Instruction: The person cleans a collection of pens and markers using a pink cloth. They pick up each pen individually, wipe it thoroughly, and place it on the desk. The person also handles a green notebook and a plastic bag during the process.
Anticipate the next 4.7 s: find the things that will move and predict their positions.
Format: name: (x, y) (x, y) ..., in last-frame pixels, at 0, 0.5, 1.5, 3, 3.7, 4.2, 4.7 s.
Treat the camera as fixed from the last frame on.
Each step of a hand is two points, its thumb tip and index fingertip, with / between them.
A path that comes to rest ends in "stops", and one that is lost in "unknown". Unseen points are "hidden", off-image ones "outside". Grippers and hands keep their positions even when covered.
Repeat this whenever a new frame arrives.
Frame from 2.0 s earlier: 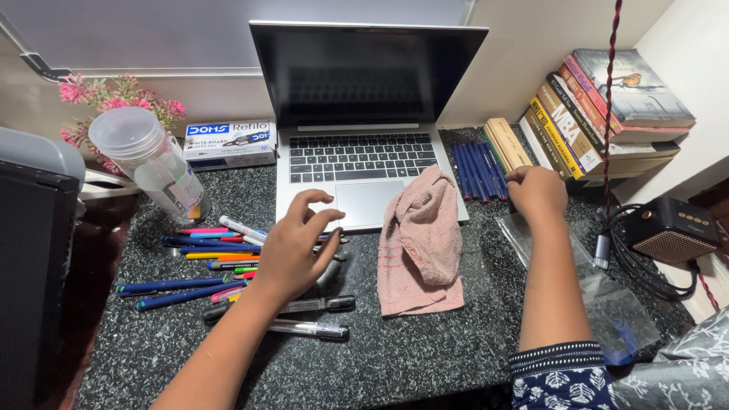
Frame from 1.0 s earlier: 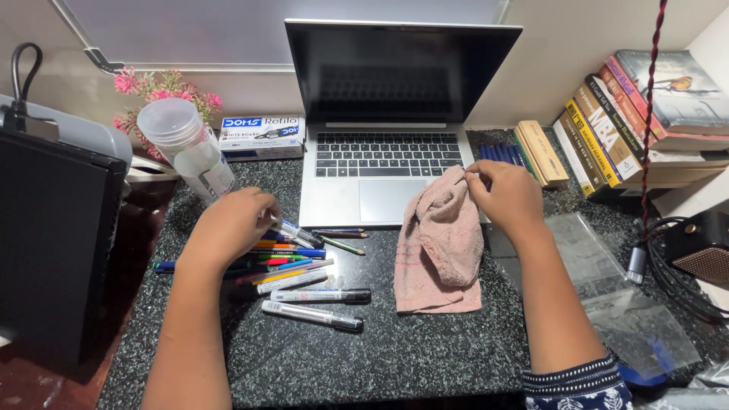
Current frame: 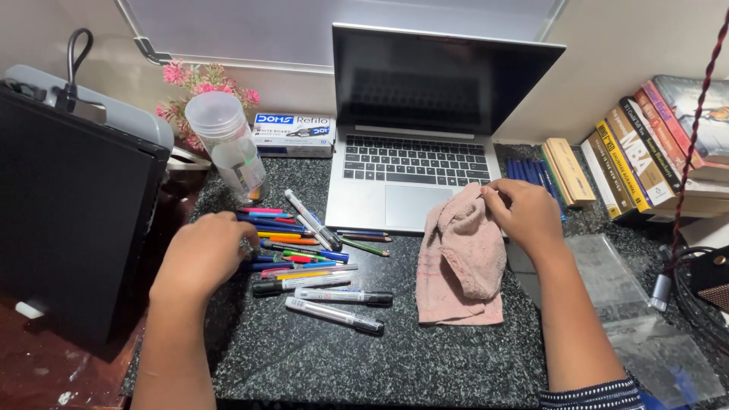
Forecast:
pink cloth: (461, 259) (462, 259) (466, 264) (451, 292) (454, 297) stops
blue pen with green ends: (253, 257) (254, 258) (384, 191) (400, 203) (394, 199) (386, 194) (387, 176)
left hand: (242, 256)/(251, 246) (238, 252)/(243, 249) (367, 182)/(366, 175) (393, 204)/(396, 196) (388, 201)/(395, 196) (380, 189)/(378, 184) (386, 197)/(402, 195)
right hand: (485, 189)/(489, 188) (485, 191)/(488, 191) (467, 200)/(472, 199) (404, 240)/(417, 216) (406, 241)/(417, 219) (401, 245)/(418, 218) (429, 228)/(427, 219)

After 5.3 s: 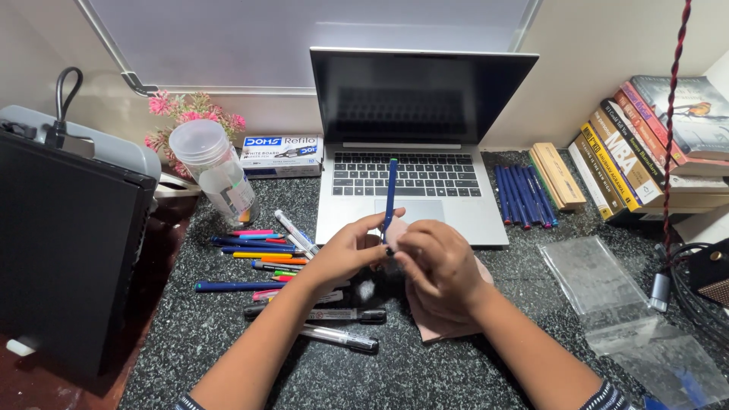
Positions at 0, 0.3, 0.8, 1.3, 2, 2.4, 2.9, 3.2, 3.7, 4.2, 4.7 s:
pink cloth: (442, 298) (443, 289) (440, 291) (438, 277) (430, 281) (429, 282) (434, 285) (432, 286) stops
blue pen with green ends: (390, 203) (406, 223) (401, 214) (406, 223) (393, 237) (394, 238) (398, 227) stops
left hand: (393, 252)/(404, 213) (392, 268)/(411, 243) (393, 258)/(407, 217) (399, 245)/(402, 235) (398, 246)/(382, 230) (398, 245)/(383, 234) (384, 229)/(375, 226) (379, 228)/(374, 223) stops
right hand: (398, 255)/(404, 243) (421, 225)/(421, 222) (412, 231)/(406, 221) (405, 251)/(407, 237) (408, 239)/(402, 224) (408, 244)/(399, 225) (411, 237)/(412, 221) (407, 239)/(409, 223) stops

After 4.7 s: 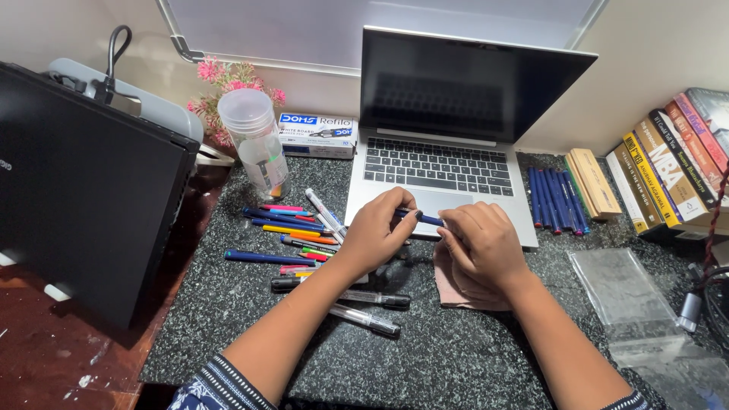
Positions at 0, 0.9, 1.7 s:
left hand: (415, 217)/(409, 211) (312, 152)/(362, 160) (402, 204)/(411, 182)

